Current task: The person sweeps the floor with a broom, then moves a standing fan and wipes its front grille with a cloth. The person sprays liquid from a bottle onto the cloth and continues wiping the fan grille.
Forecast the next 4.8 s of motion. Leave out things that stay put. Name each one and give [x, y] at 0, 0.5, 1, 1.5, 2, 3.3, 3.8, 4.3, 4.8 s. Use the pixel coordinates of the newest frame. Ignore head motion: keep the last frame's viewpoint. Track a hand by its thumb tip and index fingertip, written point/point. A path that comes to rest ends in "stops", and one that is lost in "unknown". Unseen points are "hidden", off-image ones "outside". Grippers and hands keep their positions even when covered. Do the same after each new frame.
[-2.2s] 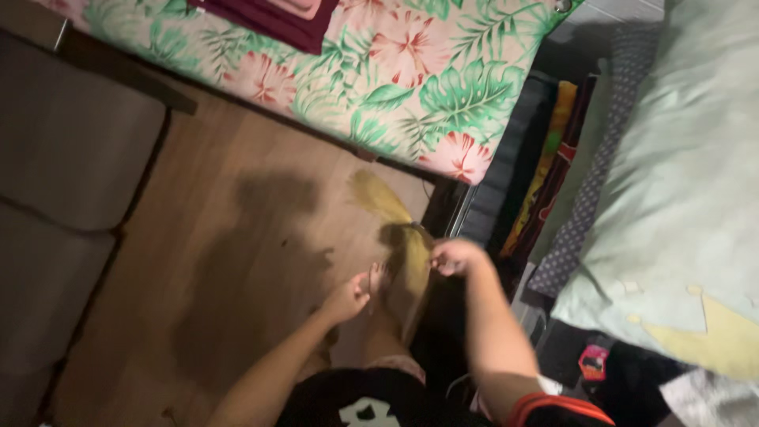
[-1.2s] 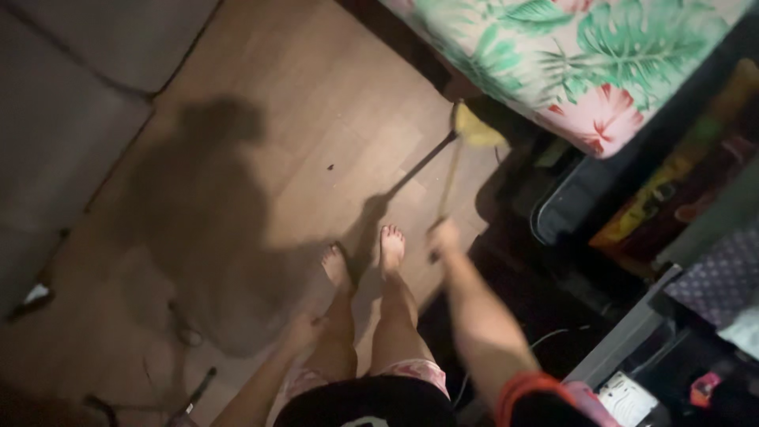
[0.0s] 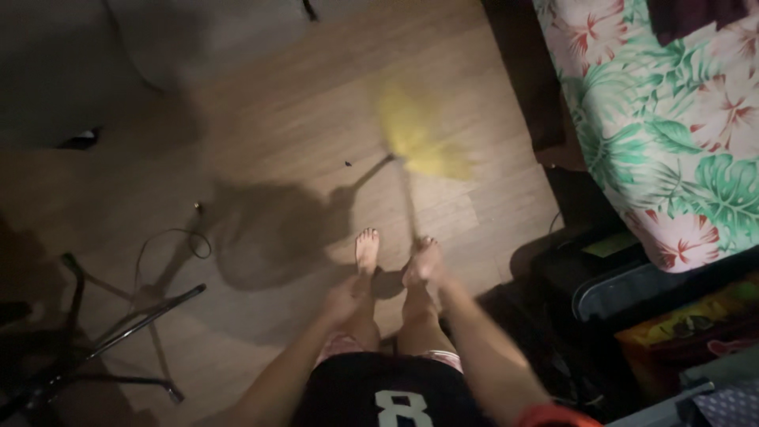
yellow broom with wooden handle: [404, 180] [454, 145] [534, 100] [491, 108] [480, 114] stops
small black hair tie: [347, 164] [347, 164] [347, 164] [347, 164] [363, 160] outside outside outside outside
left hand: [366, 293]/[360, 278] [348, 265]/[341, 248] [374, 179]/[373, 180] [354, 167]/[346, 168] [363, 161]/[364, 159] [250, 420]/[254, 413] outside outside outside
right hand: [425, 237]/[426, 233] [512, 266]/[512, 254] [459, 149]/[459, 156] [409, 184]/[411, 189] [374, 158]/[375, 158] [235, 421]/outside outside outside outside

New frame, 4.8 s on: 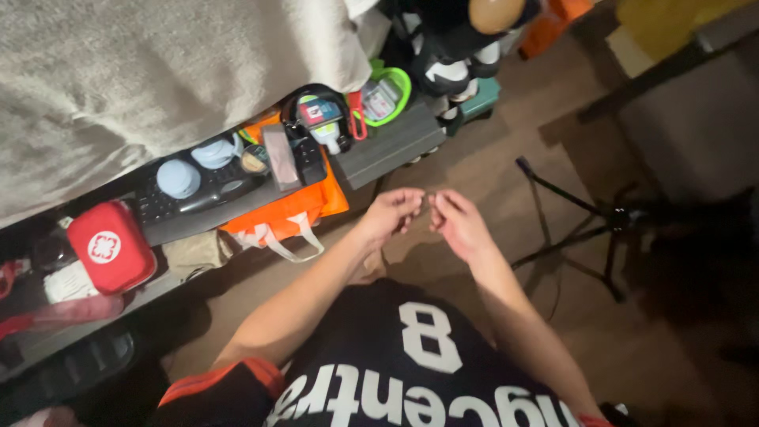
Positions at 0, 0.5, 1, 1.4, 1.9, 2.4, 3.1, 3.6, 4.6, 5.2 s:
small black hair tie: [428, 199] [406, 117] [388, 98] hidden hidden hidden hidden hidden hidden hidden
left hand: [416, 205]/[422, 201] [388, 121]/[386, 114] [373, 113]/[354, 106] [372, 182]/[363, 178] [301, 333]/[297, 330] [305, 410]/[303, 414] [313, 421]/[316, 421] outside outside outside
right hand: [441, 203]/[436, 205] [416, 118]/[412, 118] [401, 101]/[397, 96] [386, 176]/[381, 174] [299, 329]/[294, 328] [290, 392]/[291, 385] [318, 413]/[313, 398] outside outside outside

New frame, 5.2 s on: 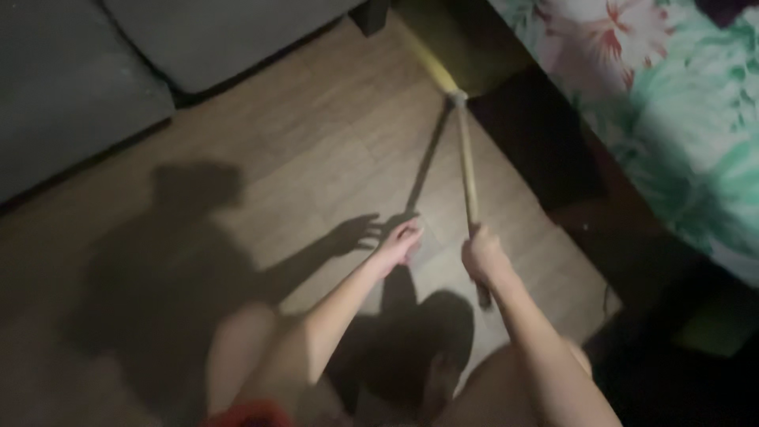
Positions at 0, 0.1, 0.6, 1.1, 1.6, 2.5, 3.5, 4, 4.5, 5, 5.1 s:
yellow broom with wooden handle: [464, 136] [449, 155] [504, 123] [421, 249] [691, 271] [507, 279] outside [394, 170] [255, 118] [121, 203] [73, 263]
left hand: [422, 232]/[420, 225] [442, 236]/[442, 233] [453, 239]/[447, 231] [465, 371]/[469, 372] outside outside outside outside outside/[247, 410] outside/[240, 418] outside
right hand: [473, 239]/[478, 234] [487, 285]/[488, 283] [474, 188]/[481, 184] [473, 416]/[477, 370] outside unknown

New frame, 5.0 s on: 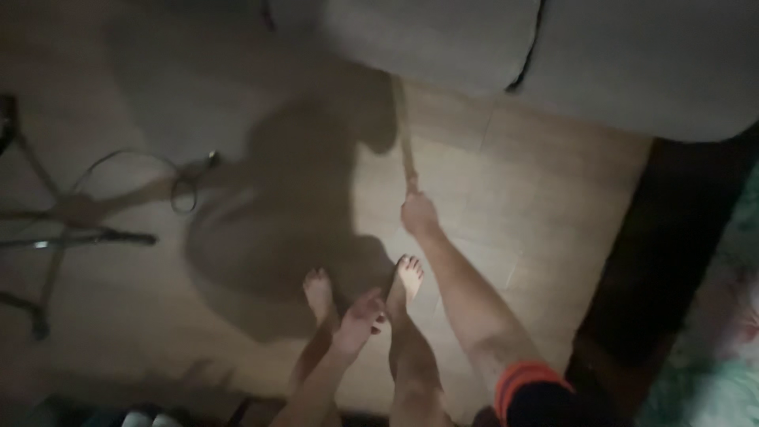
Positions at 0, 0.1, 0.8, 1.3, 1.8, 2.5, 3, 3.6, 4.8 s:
yellow broom with wooden handle: [401, 107] [361, 128] [535, 292] [304, 307] outside [393, 404] outside outside outside
left hand: [382, 306]/[381, 292] [373, 324]/[375, 310] [301, 393]/[313, 369] [302, 389]/[311, 375] outside/[351, 413] outside outside outside [384, 334]/[378, 323]
right hand: [412, 204]/[421, 178] [380, 259]/[387, 246] outside [295, 425]/[305, 393] outside outside outside outside outside

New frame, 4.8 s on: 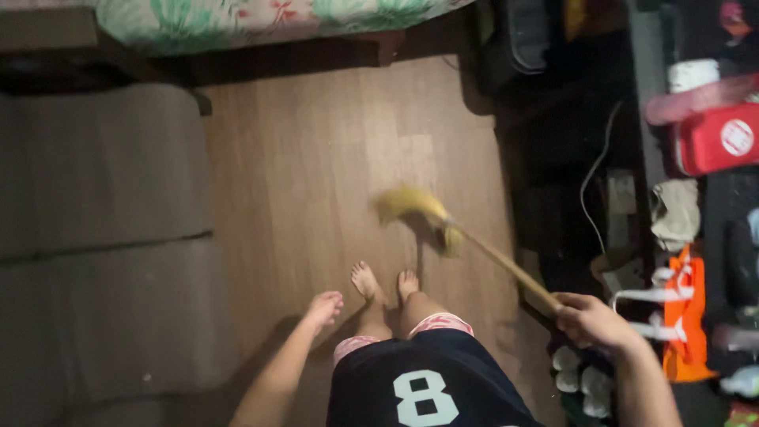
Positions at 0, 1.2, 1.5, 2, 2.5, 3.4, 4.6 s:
yellow broom with wooden handle: [472, 237] [584, 15] [569, 59] outside [544, 20] [505, 39] [406, 54]
left hand: [343, 293]/[346, 292] [442, 159]/[445, 160] [477, 149]/[478, 161] outside [497, 96]/[489, 92] [444, 109]/[435, 103] [339, 86]/[346, 81]
right hand: [555, 308]/[545, 301] [599, 130]/[582, 130] [582, 269]/[574, 256] outside/[518, 4] [435, 113]/[450, 113] [354, 140]/[381, 143] [367, 139]/[383, 136]

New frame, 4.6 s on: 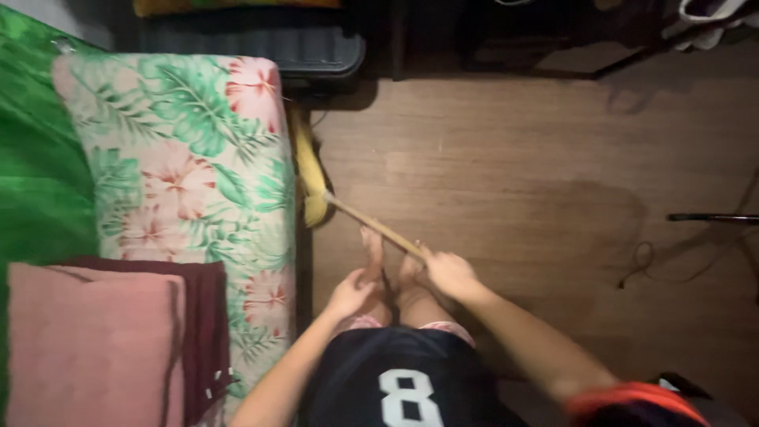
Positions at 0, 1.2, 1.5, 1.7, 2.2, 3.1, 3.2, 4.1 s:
yellow broom with wooden handle: [350, 210] [433, 259] [447, 248] [490, 244] [411, 216] [428, 219] [391, 228] [492, 271]
left hand: [374, 284]/[364, 269] [366, 265]/[357, 249] [358, 276]/[347, 260] [346, 286]/[335, 273] [326, 297]/[316, 283] [279, 272]/[275, 260] [285, 275]/[282, 263] [301, 302]/[298, 291]
right hand: [432, 269]/[427, 248] [503, 318]/[506, 322] [488, 313]/[493, 320] [527, 307]/[526, 314] [482, 321]/[484, 328] [460, 330]/[455, 333] [456, 337]/[449, 334] [471, 348]/[470, 355]

